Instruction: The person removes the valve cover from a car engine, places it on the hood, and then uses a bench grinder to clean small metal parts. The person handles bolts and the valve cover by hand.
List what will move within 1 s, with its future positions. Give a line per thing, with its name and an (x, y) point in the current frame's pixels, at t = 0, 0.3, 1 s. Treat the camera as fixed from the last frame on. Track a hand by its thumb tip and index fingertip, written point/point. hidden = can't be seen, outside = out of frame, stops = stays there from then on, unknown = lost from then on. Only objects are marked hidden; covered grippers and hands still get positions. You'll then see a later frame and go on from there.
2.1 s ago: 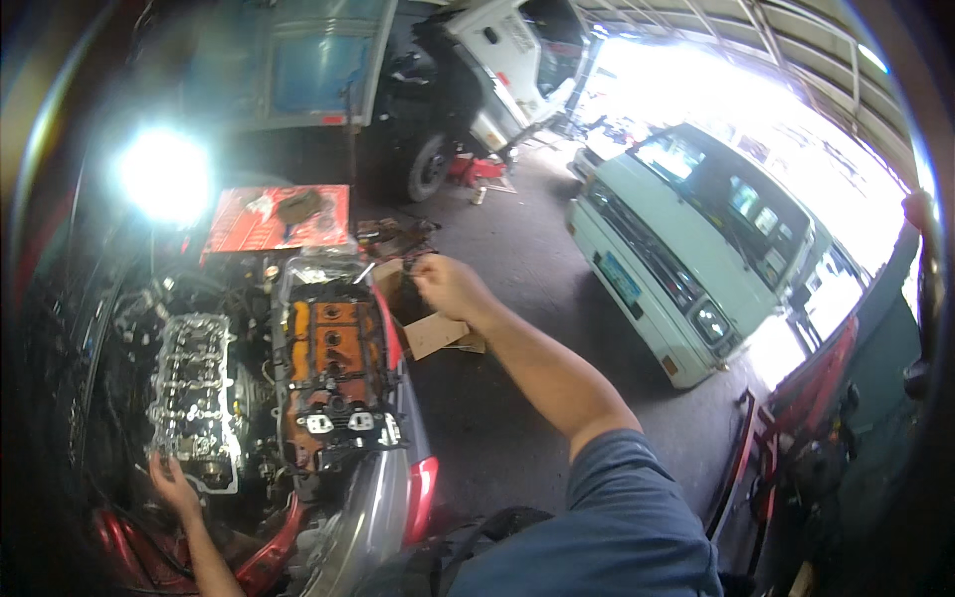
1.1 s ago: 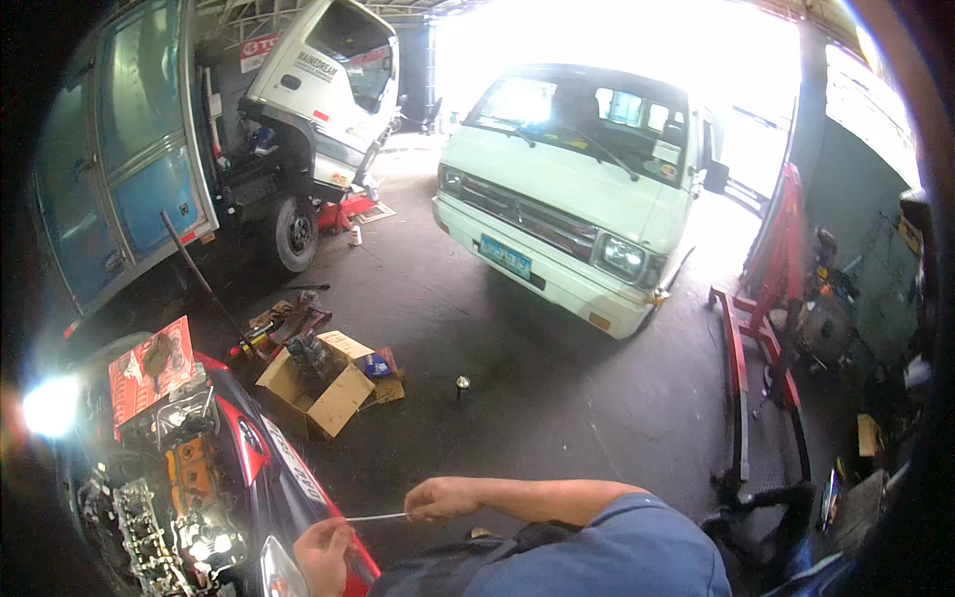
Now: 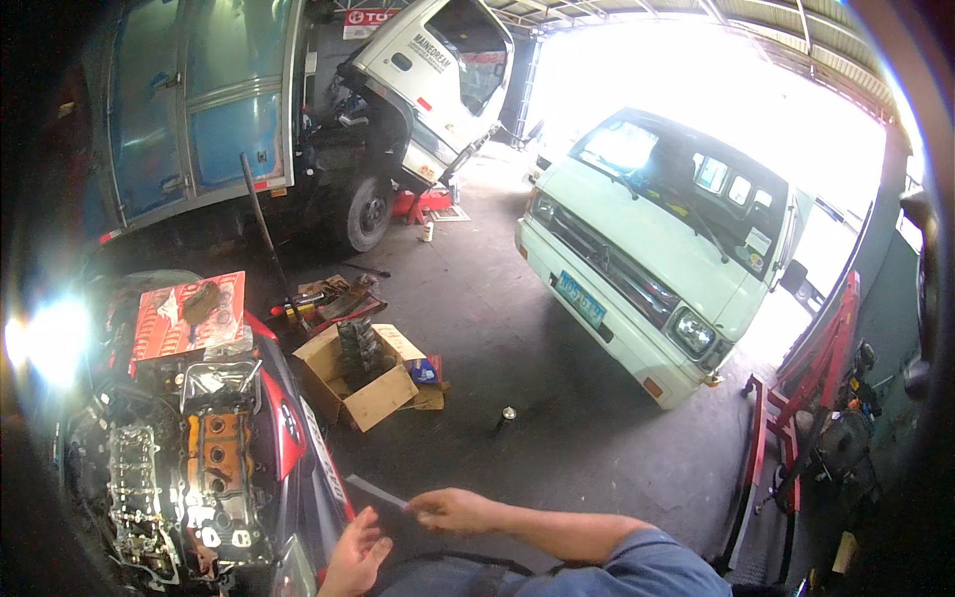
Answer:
thin metal scraper blade: (382, 494) (281, 531) (152, 503)
left hand: (373, 533)/(373, 517) (289, 532)/(309, 530) (182, 536)/(196, 536)
right hand: (424, 521)/(412, 513) (330, 552)/(318, 536) (296, 534)/(292, 525)

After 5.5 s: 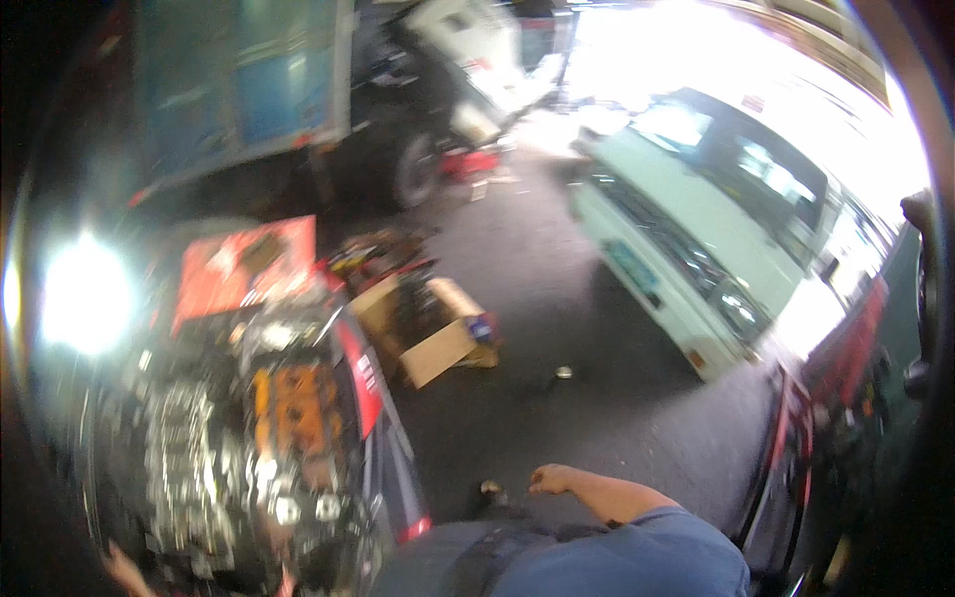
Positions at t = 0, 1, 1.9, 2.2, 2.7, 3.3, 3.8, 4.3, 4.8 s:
brown rag: (263, 252) (263, 252) (258, 264) (254, 255) (272, 284) (287, 271) (279, 275) (276, 286) (276, 286)
left hand: (108, 534)/(99, 528) outside (319, 469)/(303, 476) (277, 347)/(270, 351) (280, 283)/(284, 284) (303, 278)/(308, 293) (306, 404)/(310, 405) (465, 503)/(473, 490) (423, 556)/(432, 549)
right hand: (529, 492)/(532, 482) (351, 315)/(351, 314) (257, 255)/(250, 246) (258, 237)/(251, 239) (297, 263)/(274, 271) (298, 273)/(290, 277) (296, 278)/(281, 272) (327, 342)/(319, 344) (320, 339)/(321, 344)

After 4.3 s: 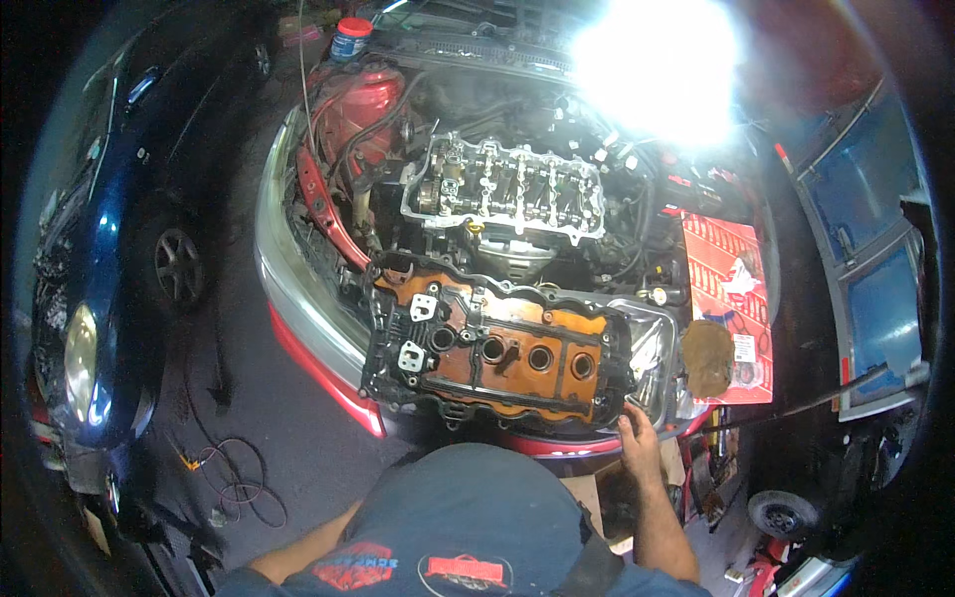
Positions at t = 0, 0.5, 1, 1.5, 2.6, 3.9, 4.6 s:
black valve cover with orange-brown underside: (504, 349) (503, 352) (496, 352) (494, 349) (487, 334) (517, 332) (482, 452)
left hand: (380, 480)/(393, 493) (344, 411)/(351, 423) (368, 356)/(363, 297) (364, 332)/(377, 283) (254, 289)/(255, 255) (320, 246)/(328, 229) (318, 330)/(316, 318)
right hand: (624, 418)/(627, 406) (632, 409)/(628, 405) (641, 403)/(623, 401) (635, 403)/(619, 402) (739, 426)/(716, 378) unknown

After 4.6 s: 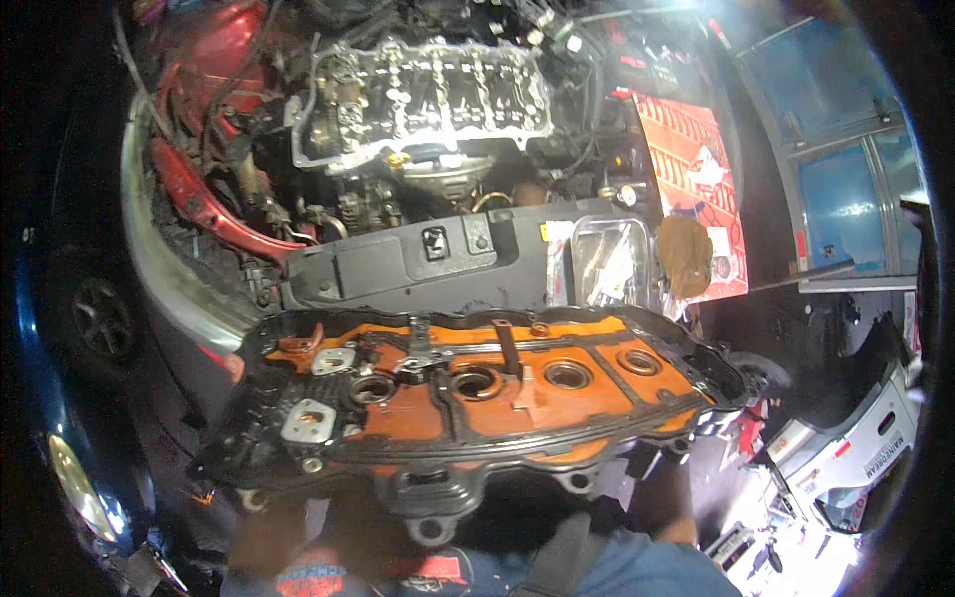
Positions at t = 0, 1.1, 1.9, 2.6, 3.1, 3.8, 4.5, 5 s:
black valve cover with orange-brown underside: (470, 400) (483, 429) (480, 336) (419, 90) (427, 91) (426, 100) stops
left hand: (253, 361)/(246, 340) (259, 353)/(251, 339) (260, 317)/(254, 302) (265, 210)/(255, 192) (282, 159)/(276, 169) (293, 151)/(291, 165) (297, 150)/(297, 163) (298, 145)/(296, 165)

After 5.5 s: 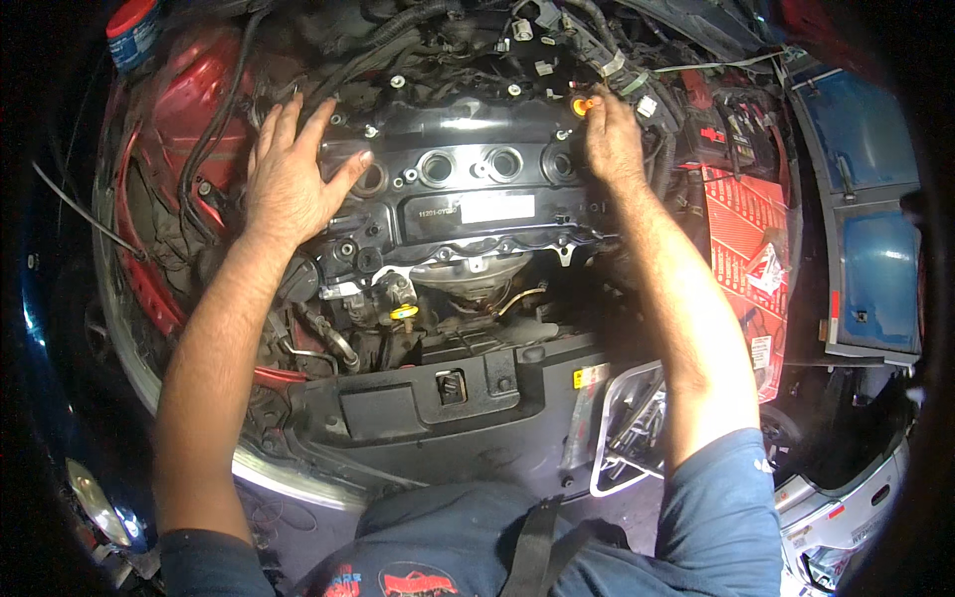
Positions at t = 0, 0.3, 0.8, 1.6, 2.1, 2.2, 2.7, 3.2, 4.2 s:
left hand: (354, 161)/(322, 105) (360, 166)/(331, 114) (363, 165)/(331, 113) (366, 149)/(335, 115) (319, 378)/(302, 342) (356, 427)/(325, 392) (370, 441)/(348, 417) (258, 310)/(252, 290) outside
right hand: (594, 98)/(598, 92) (590, 104)/(587, 96) (590, 106)/(587, 97) (591, 106)/(594, 96) (515, 415)/(526, 377) (498, 418)/(511, 384) (481, 410)/(506, 379) (468, 376)/(488, 364) (482, 399)/(495, 385)

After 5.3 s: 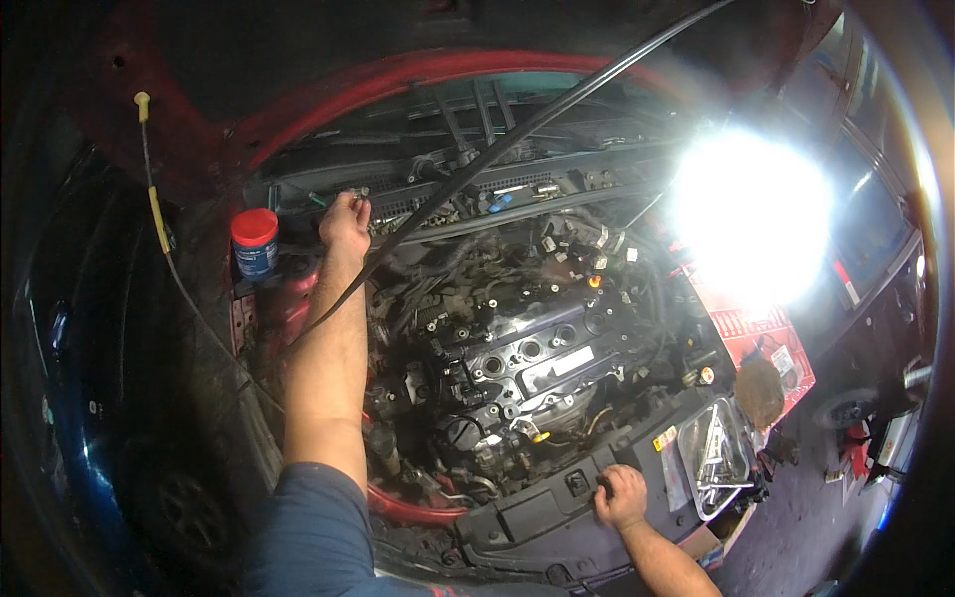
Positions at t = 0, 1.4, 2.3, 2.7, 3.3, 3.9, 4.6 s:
small metal bolts: (360, 197) hidden (360, 220) (342, 322) (339, 525) (422, 390) hidden
left hand: (345, 191)/(350, 193) (394, 218)/(377, 205) (357, 197)/(364, 196) (360, 243)/(370, 251) (330, 496)/(339, 520) (425, 382)/(421, 414) (419, 381)/(414, 415)
right hand: (601, 490)/(605, 477) (602, 490)/(604, 480) (604, 489)/(605, 482) (605, 488)/(605, 481) (597, 475)/(600, 464) (400, 228)/(409, 222) (360, 231)/(365, 226)

